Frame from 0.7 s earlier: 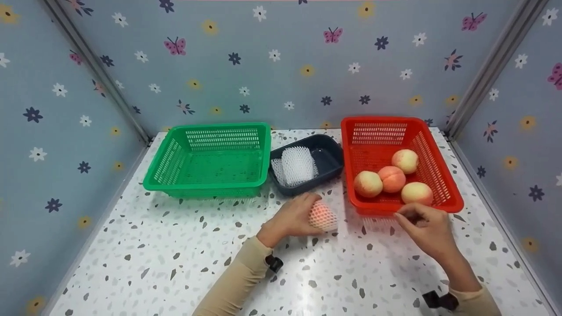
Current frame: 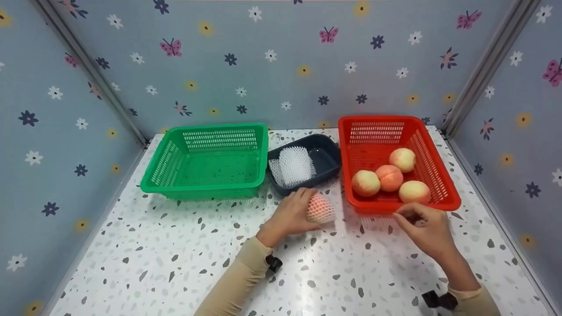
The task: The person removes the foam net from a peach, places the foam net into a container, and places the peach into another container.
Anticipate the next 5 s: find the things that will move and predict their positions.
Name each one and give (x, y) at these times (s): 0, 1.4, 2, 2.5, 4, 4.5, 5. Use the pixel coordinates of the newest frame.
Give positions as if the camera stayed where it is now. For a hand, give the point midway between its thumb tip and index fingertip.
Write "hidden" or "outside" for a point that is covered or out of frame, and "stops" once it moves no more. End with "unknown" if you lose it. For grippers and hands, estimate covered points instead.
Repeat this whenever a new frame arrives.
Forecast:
left hand: (313, 204) (295, 182) (306, 186) (317, 203) (318, 216) (318, 213) (318, 211)
right hand: (389, 212) (383, 210) (382, 213) (381, 216) (338, 218) (322, 216) (315, 215)

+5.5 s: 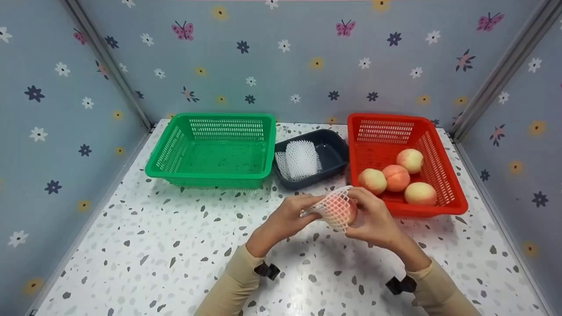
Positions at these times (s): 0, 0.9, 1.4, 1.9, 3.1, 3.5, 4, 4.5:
pink-yellow peach: (341, 210) (369, 199) (366, 201) (364, 203) (368, 202) (369, 202) (376, 195) (411, 170)
white foam net: (330, 209) (312, 169) (322, 141) (328, 139) (326, 155) stops
left hand: (319, 205) (294, 171) (314, 143) (319, 136) (329, 172) (326, 165) (329, 162) (316, 178)
right hand: (336, 210) (365, 197) (363, 199) (359, 201) (364, 200) (365, 200) (372, 192) (404, 164)

